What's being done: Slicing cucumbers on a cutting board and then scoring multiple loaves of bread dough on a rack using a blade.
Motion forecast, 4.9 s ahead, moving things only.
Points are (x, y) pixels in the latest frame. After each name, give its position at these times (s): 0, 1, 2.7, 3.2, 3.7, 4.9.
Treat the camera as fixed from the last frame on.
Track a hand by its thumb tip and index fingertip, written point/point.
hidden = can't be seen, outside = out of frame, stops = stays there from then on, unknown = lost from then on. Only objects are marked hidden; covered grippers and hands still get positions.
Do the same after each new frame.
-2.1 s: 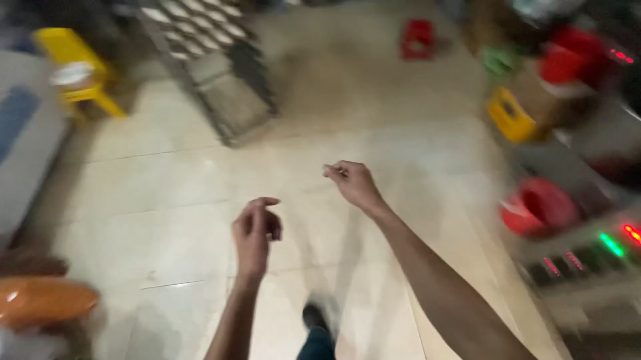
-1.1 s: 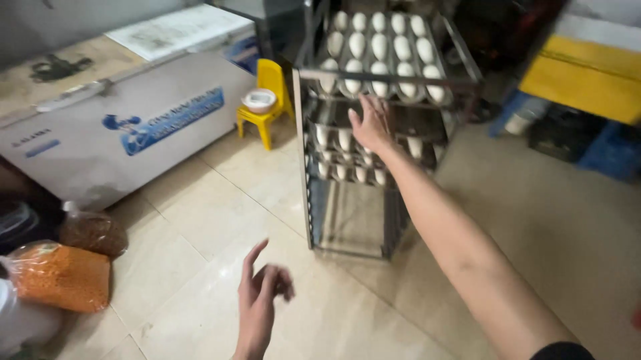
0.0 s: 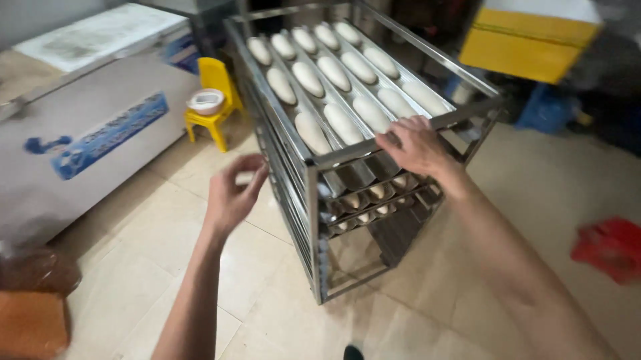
steel wheeled tray rack: (356, 160) outside outside hidden hidden hidden
perforated baguette tray with fifteen loaves: (339, 85) (562, 344) outside hidden hidden hidden
perforated baguette tray with eight loaves: (366, 175) hidden outside hidden hidden hidden
left hand: (269, 168)/(264, 157) (383, 352)/(378, 304) outside unknown
right hand: (372, 136)/(387, 141) outside unknown

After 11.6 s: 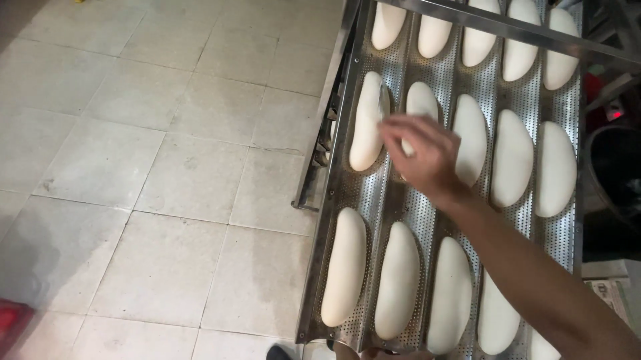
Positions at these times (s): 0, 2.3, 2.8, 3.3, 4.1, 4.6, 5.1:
thin curved scoring blade: (383, 106) (502, 243) (574, 177) (573, 262) (373, 179) (428, 194) (459, 260)
perforated baguette tray with fifteen loaves: hidden (433, 156) (435, 149) (437, 142) (464, 129) stops
right hand: (385, 127)/(382, 128) (517, 273)/(518, 275) (575, 192)/(580, 197) (586, 300)/(590, 303) (377, 202)/(379, 210) (439, 209)/(444, 215) (489, 327)/(483, 313)

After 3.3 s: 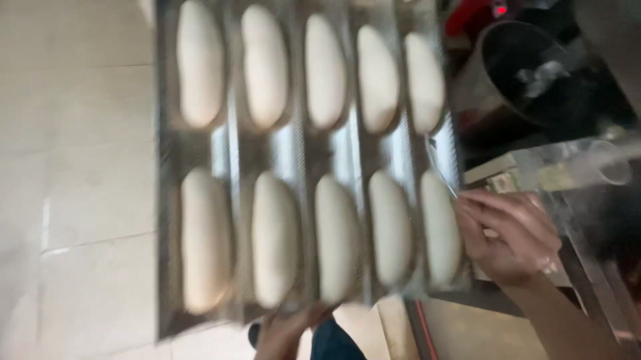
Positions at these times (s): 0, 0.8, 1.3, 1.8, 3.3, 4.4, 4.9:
thin curved scoring blade: (442, 172) (202, 144) (275, 144) (349, 200) (405, 264) (503, 266) (477, 161)
perforated baguette tray with fifteen loaves: (316, 80) (306, 58) (301, 60) (308, 62) (308, 90) (319, 52) outside
left hand: (317, 322)/(319, 297) (346, 227)/(339, 208) (334, 238)/(339, 223) (332, 242)/(336, 225) (309, 247)/(318, 239) (313, 246)/(320, 239) (307, 47)/(305, 53)
right hand: (456, 204)/(460, 206) (219, 169)/(222, 179) (291, 157)/(296, 163) (386, 256)/(378, 244) (434, 297)/(437, 292) (533, 305)/(535, 313) (489, 197)/(481, 205)

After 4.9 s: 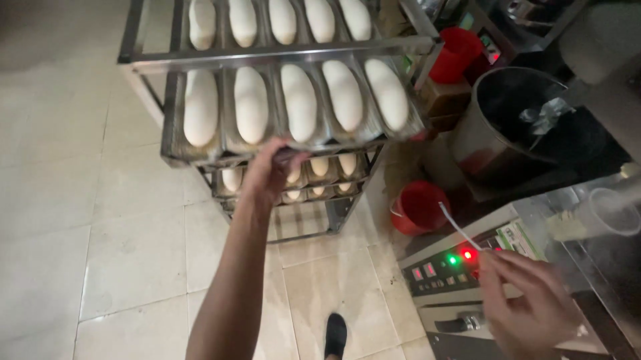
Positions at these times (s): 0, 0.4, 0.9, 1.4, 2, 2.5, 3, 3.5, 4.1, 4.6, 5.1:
thin curved scoring blade: (459, 228) (398, 158) (324, 173) (345, 160) (306, 203) (304, 182) (313, 228) (347, 182) (397, 185) (320, 215) (222, 253)
perforated baguette tray with fifteen loaves: (285, 40) (282, 53) (282, 53) (282, 53) (282, 53) hidden hidden hidden hidden hidden hidden
perforated baguette tray with eight loaves: hidden (290, 113) (290, 113) (291, 113) (313, 203) (303, 209) (300, 208) (308, 210) (304, 208) (298, 204) (291, 178)
left hand: (289, 139)/(290, 141) (286, 94)/(295, 102) (333, 181)/(339, 187) (272, 125)/(280, 130) (341, 349)/(327, 323) outside outside outside outside outside (329, 305)/(322, 299)
right hand: (475, 265)/(470, 273) (416, 175)/(418, 174) (337, 182)/(342, 178) (362, 170)/(365, 165) (324, 217)/(328, 216) (311, 193)/(313, 197) (324, 256)/(329, 256) (354, 193)/(357, 196) (407, 197)/(409, 197) (427, 298)/(429, 295) (237, 268)/(235, 273)

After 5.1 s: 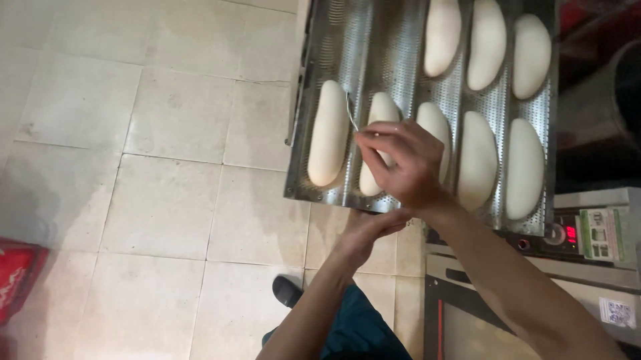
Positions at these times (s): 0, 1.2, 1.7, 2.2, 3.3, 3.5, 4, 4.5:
thin curved scoring blade: (352, 114) (387, 190) (445, 128) (501, 151) (533, 186) (537, 273) (545, 179) (496, 138)
perforated baguette tray with eight loaves: (431, 65) (426, 64) (428, 62) (423, 69) (415, 81) (416, 74) outside outside
left hand: (415, 212)/(400, 205) (414, 217)/(400, 196) (414, 215)/(398, 204) (405, 215)/(393, 209) (389, 217)/(387, 208) (383, 213)/(385, 210) (416, 35)/(412, 39) (390, 30)/(381, 54)
right hand: (359, 136)/(360, 139) (404, 232)/(402, 228) (449, 150)/(453, 154) (505, 174)/(508, 180) (539, 231)/(541, 237) (551, 309)/(554, 327) (559, 205)/(573, 206) (513, 161)/(522, 155)

